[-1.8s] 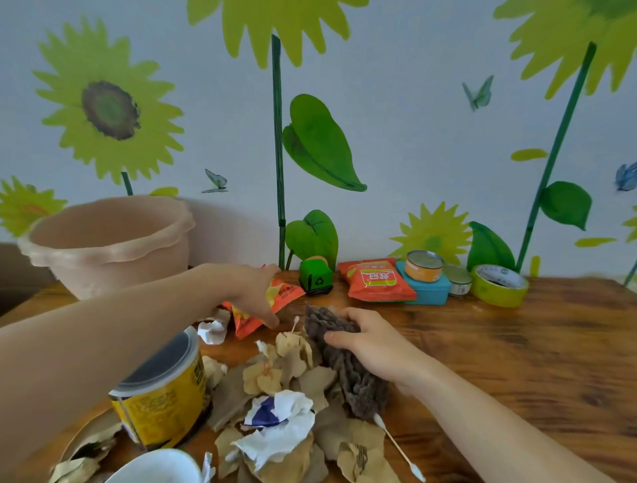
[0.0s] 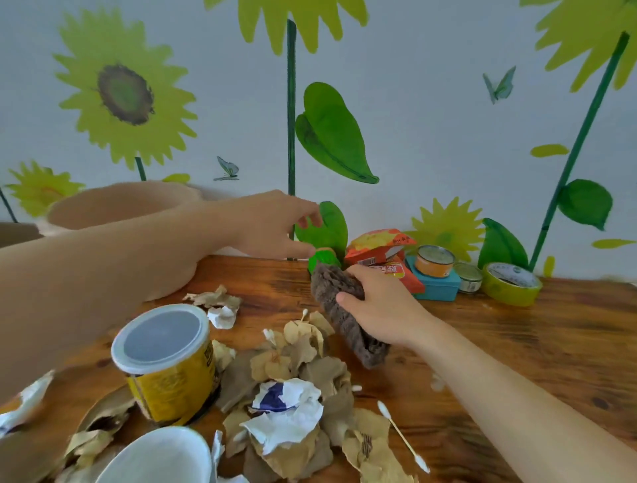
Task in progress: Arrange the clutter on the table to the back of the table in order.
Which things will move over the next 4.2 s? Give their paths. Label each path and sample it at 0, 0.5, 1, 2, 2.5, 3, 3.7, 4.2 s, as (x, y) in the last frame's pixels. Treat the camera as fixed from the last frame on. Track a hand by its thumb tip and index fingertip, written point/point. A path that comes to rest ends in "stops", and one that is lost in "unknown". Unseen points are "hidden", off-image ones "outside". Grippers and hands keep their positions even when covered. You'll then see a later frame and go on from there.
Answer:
brown knitted cloth: (343, 314) (291, 307) (318, 293) (324, 310) (218, 275) (183, 342) (32, 316) outside
yellow can with plastic lid: (167, 367) (202, 318) (231, 278) (287, 253) (279, 250) stops
pile of brown paper scraps: (294, 378) (294, 378) (294, 378) (294, 378) (294, 378) (282, 371) (286, 382) (286, 382)
long torn white paper: (25, 403) (25, 403) (25, 403) (25, 403) (25, 403) (25, 403) (25, 403) outside
small white paper scrap: (222, 317) (222, 317) (222, 317) (222, 317) (222, 317) (197, 399) (188, 404) (188, 404)
small crumpled printed paper: hidden (72, 326) (72, 326) (72, 326) (72, 326) (59, 329) (42, 332) outside
right hand: (338, 289)/(338, 276) (290, 299)/(287, 280) (313, 276)/(310, 256) (316, 285)/(310, 260) (228, 273)/(219, 254) (190, 324)/(170, 321) (73, 308)/(54, 298) outside

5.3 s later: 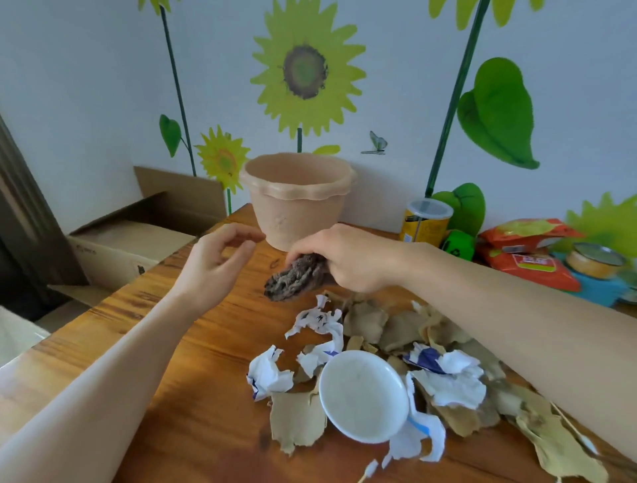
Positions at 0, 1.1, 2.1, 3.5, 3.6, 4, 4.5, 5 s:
brown knitted cloth: (297, 278) (382, 261) (502, 288) (395, 290) (408, 267) (608, 362) (531, 400) (438, 352)
small white bowl: (363, 395) (362, 393) (389, 248) stops
pile of brown paper scraps: (418, 337) (418, 337) (418, 337) (418, 337) (418, 337) (418, 337) (401, 360) (354, 343)
crumpled white and purple paper: (448, 375) (448, 375) (448, 375) (448, 375) (448, 375) (448, 375) (432, 409) (376, 396)
left hand: (251, 240)/(263, 234) (366, 459)/(415, 356) (404, 261)/(399, 225) (379, 266)/(388, 245) (381, 265)/(390, 243) (392, 269)/(401, 245) (409, 294)/(424, 268) (393, 264)/(404, 236)
right hand: (329, 260)/(284, 266) (413, 257)/(382, 241) (513, 271)/(504, 239) (396, 284)/(388, 267) (417, 265)/(409, 252) (596, 336)/(607, 314) (508, 357)/(510, 364) (428, 315)/(427, 318)

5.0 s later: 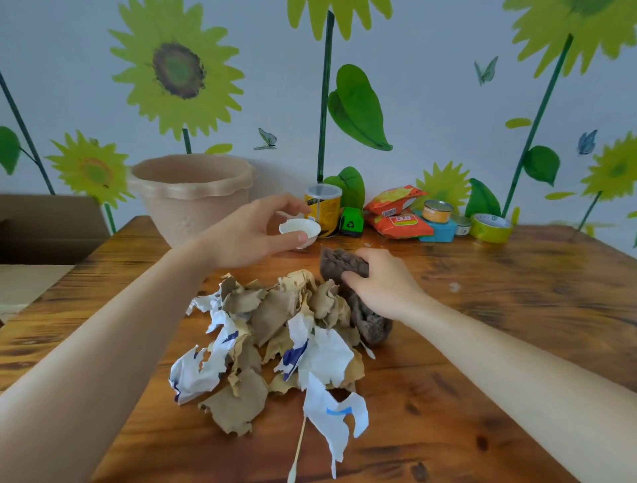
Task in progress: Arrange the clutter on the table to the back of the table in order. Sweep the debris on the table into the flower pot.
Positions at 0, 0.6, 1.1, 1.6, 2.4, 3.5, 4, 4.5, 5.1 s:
brown knitted cloth: (355, 297) (321, 363) (268, 394) (294, 294) (404, 289) (273, 284) (279, 276) stops
beige flower pot: (193, 195) (193, 195) (193, 195) (193, 195) (193, 195) (193, 195) (193, 195) (201, 197) (159, 164)
pile of brown paper scraps: (289, 314) (248, 306) (276, 299) (228, 308) (228, 308) (202, 290) stops
crumpled white and purple paper: (317, 352) (302, 326) (290, 305) (293, 309) (298, 315) (222, 337) (203, 347) stops
white paper strip with blue mark: (334, 416) (334, 416) (334, 416) (334, 416) (334, 416) (213, 386) (197, 394) stops
left hand: (307, 234)/(311, 211) (297, 229)/(302, 208) (293, 226)/(302, 206) (286, 215)/(292, 201) (283, 216)/(293, 204) (240, 192)/(252, 185) (239, 164)/(245, 173) (173, 201)/(187, 201) (129, 157)/(123, 163)
right hand: (342, 271)/(342, 274) (321, 328)/(323, 331) (265, 363)/(250, 342) (291, 263)/(285, 265) (386, 258)/(398, 249) (260, 250)/(268, 249) (269, 248)/(270, 243) (268, 243)/(271, 237) (270, 242)/(271, 239)

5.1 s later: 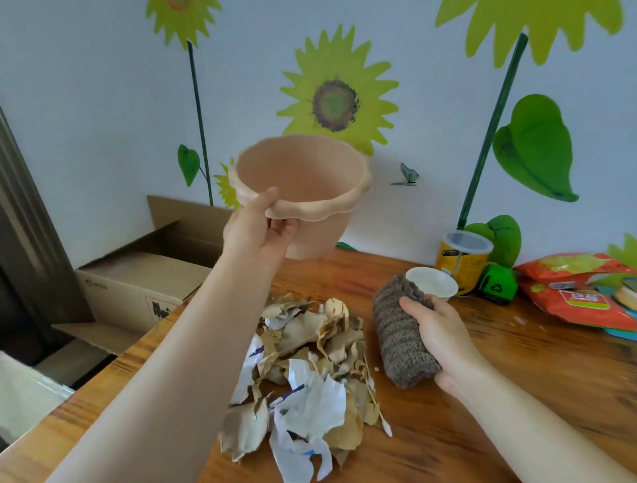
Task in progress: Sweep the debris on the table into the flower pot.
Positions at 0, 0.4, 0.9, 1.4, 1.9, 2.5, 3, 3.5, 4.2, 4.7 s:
brown knitted cloth: (403, 334) (376, 324) (352, 323) (381, 323) (311, 326) (360, 403) (256, 402) (329, 371) (327, 310) (322, 309)
beige flower pot: (302, 194) (199, 191) (153, 237) (174, 210) (185, 216) (172, 211) (152, 229) (121, 229) (116, 266) (117, 301)
pile of brown paper scraps: (318, 339) (307, 338) (290, 335) (298, 334) (265, 327) (259, 333) (230, 328) (244, 323) stops
crumpled white and purple paper: (314, 398) (314, 398) (314, 398) (314, 398) (281, 407) (274, 406) (190, 392) (182, 393) stops
white paper strip with blue mark: (299, 456) (299, 456) (299, 456) (299, 456) (291, 463) (286, 468) (201, 445) (196, 442) stops
long torn white paper: (249, 367) (249, 367) (249, 367) (249, 367) (249, 367) (249, 367) (136, 369) stops
torn brown cardboard piece: (245, 428) (245, 428) (245, 428) (245, 428) (245, 428) (245, 428) (120, 442) (113, 444) stops
small crumpled printed paper: (341, 389) (341, 389) (341, 389) (341, 389) (195, 293) (205, 290) stops
left hand: (283, 191)/(275, 194) (165, 208)/(156, 202) (111, 254)/(100, 243) (133, 239)/(126, 236) (140, 242)/(131, 243) (134, 241)/(123, 239) (108, 247)/(100, 247) (79, 250)/(66, 249) (76, 284)/(59, 275) (71, 305)/(62, 295)
right hand: (400, 296)/(399, 291) (367, 291)/(366, 290) (339, 287)/(341, 285) (362, 290)/(372, 278) (304, 293)/(318, 285) (336, 372)/(349, 348) (242, 371)/(256, 345) (300, 338)/(309, 319) (314, 287)/(322, 275) (306, 287)/(318, 276)

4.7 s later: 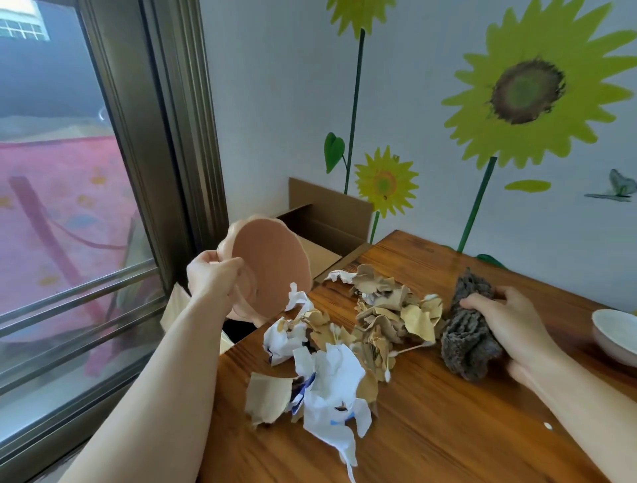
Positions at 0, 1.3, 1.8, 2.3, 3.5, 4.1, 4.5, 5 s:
brown knitted cloth: (470, 329) (466, 329) (466, 329) (461, 326) (387, 258) (431, 267) (417, 297) (366, 279)
beige flower pot: (267, 269) (276, 285) (274, 289) (273, 287) (275, 286) (274, 287) stops
pile of brown paper scraps: (378, 319) (378, 319) (378, 319) (382, 317) (362, 307) (359, 316) (358, 315) (336, 312)
left hand: (239, 265)/(234, 255) (240, 312)/(240, 311) (248, 306)/(245, 306) (248, 270)/(244, 279) (244, 253)/(242, 256) stops
right hand: (455, 300)/(468, 290) (455, 304)/(466, 294) (454, 305)/(466, 296) (448, 299)/(453, 290) (381, 247)/(377, 238) (420, 245)/(420, 236) (403, 275)/(405, 270) (359, 263)/(355, 260)

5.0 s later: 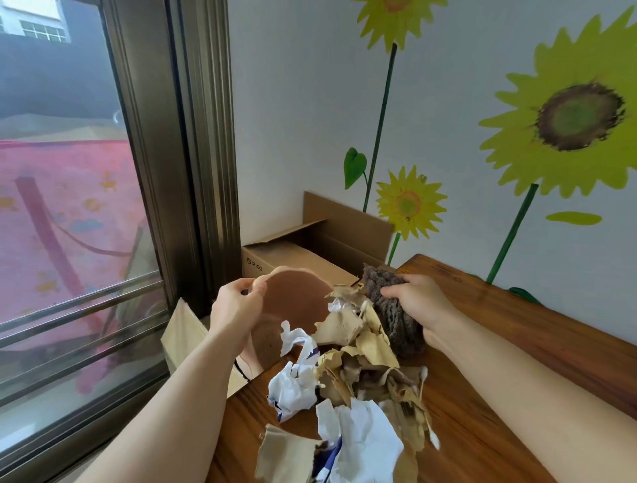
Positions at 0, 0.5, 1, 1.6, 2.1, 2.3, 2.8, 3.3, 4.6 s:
brown knitted cloth: (391, 311) (362, 303) (392, 319) (345, 305) (397, 284) (428, 340) (426, 410) (370, 347) (348, 283)
pile of brown paper scraps: (363, 354) (334, 358) (353, 381) (353, 381) (353, 381) (353, 381) (361, 411) (330, 347) (311, 352)
crumpled white and purple paper: (358, 438) (358, 438) (358, 438) (358, 438) (358, 438) (358, 438) (350, 439) (312, 395) (314, 395)
white paper strip with blue mark: outside outside outside outside outside outside outside (350, 445) (357, 443)
long torn white paper: (295, 381) (268, 394) (269, 392) (269, 392) (269, 392) (269, 392) (269, 392) (235, 390) (247, 390)
torn brown cardboard piece: (287, 455) (287, 455) (287, 455) (287, 455) (287, 455) (287, 455) (287, 455) (262, 456) (266, 456)
right hand: (384, 293)/(379, 288) (354, 283)/(353, 280) (387, 294)/(401, 279) (347, 280)/(367, 270) (393, 255)/(409, 243) (419, 301)/(430, 277) (417, 374)/(430, 341) (367, 318)/(384, 298) (342, 265)/(341, 256)

